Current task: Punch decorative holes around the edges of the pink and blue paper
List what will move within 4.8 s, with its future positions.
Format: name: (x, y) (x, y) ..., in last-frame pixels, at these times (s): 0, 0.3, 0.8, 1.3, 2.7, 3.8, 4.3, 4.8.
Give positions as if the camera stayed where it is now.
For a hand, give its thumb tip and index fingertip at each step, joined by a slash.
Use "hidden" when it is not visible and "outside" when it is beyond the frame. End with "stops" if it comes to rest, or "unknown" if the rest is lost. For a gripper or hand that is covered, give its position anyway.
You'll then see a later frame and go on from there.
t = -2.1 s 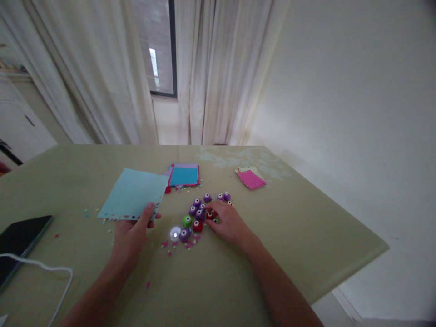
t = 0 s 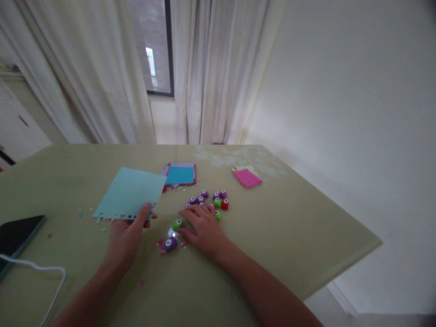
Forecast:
red craft punch: hidden hidden (208, 211) hidden hidden (212, 217) (210, 226) hidden
right hand: (177, 230)/(178, 215) (178, 225)/(180, 209) (200, 207)/(200, 201) (180, 230)/(176, 221) (209, 207)/(199, 201) (214, 205)/(211, 204) (210, 213)/(207, 211) (200, 220)/(199, 219)

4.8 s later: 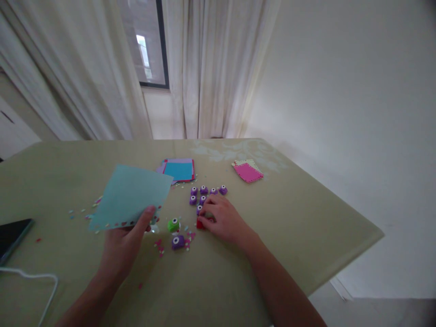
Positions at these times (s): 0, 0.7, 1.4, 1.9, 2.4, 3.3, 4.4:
light blue paper sheet: (132, 196) (132, 196) (131, 197) (145, 208) (146, 208) (148, 210) (159, 208)
red craft punch: hidden (158, 185) (188, 208) (186, 207) (187, 208) (185, 209) (184, 215)
right hand: (200, 218)/(199, 217) (172, 201)/(169, 198) (178, 212)/(180, 203) (187, 206)/(182, 204) (180, 215)/(184, 202) (184, 211)/(186, 204) (182, 211)/(184, 220)

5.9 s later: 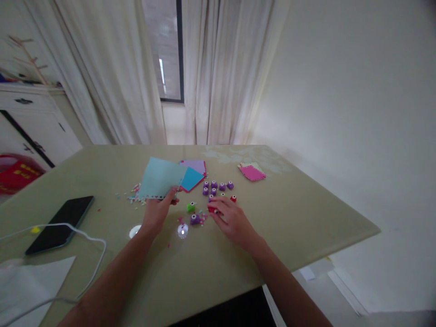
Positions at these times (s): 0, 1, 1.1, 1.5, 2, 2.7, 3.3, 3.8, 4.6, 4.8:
light blue paper sheet: (162, 178) (161, 177) (161, 177) (160, 177) (162, 177) (206, 174) (199, 180) (199, 181) (195, 186) (195, 186)
red craft punch: (213, 209) (225, 223) (225, 225) (223, 224) stops
left hand: (178, 186)/(178, 189) (177, 187)/(176, 193) (176, 187)/(176, 193) (176, 187)/(175, 194) (178, 188)/(179, 195) (190, 194)/(190, 198) (183, 194)/(182, 197) (187, 194)/(185, 199) (177, 191)/(177, 195) (177, 190)/(177, 195)
right hand: (213, 211)/(207, 206) (224, 227)/(224, 218) (223, 228)/(224, 218) (222, 230)/(221, 223) (224, 220)/(226, 214) (218, 181)/(219, 188) (211, 188)/(213, 194) (209, 189)/(212, 195) (207, 193)/(210, 199) (207, 193)/(210, 199)

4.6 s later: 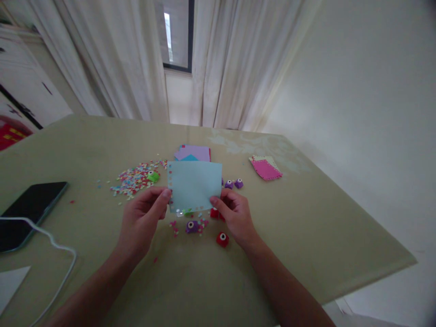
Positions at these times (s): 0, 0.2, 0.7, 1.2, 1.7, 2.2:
light blue paper sheet: (195, 186) (195, 186) (194, 190) (193, 190) (172, 176) (171, 177)
purple craft punch: (193, 226) (193, 226) (193, 226) (193, 226) (192, 227) (198, 215)
left hand: (170, 192)/(171, 196) (170, 191)/(170, 197) (172, 196)/(175, 204) (169, 201)/(180, 207) (171, 191)/(165, 200) (165, 189)/(161, 193)
right hand: (211, 199)/(214, 204) (210, 199)/(214, 204) (210, 200)/(212, 204) (210, 199)/(213, 203) (191, 226)/(195, 216) (194, 222)/(195, 211)

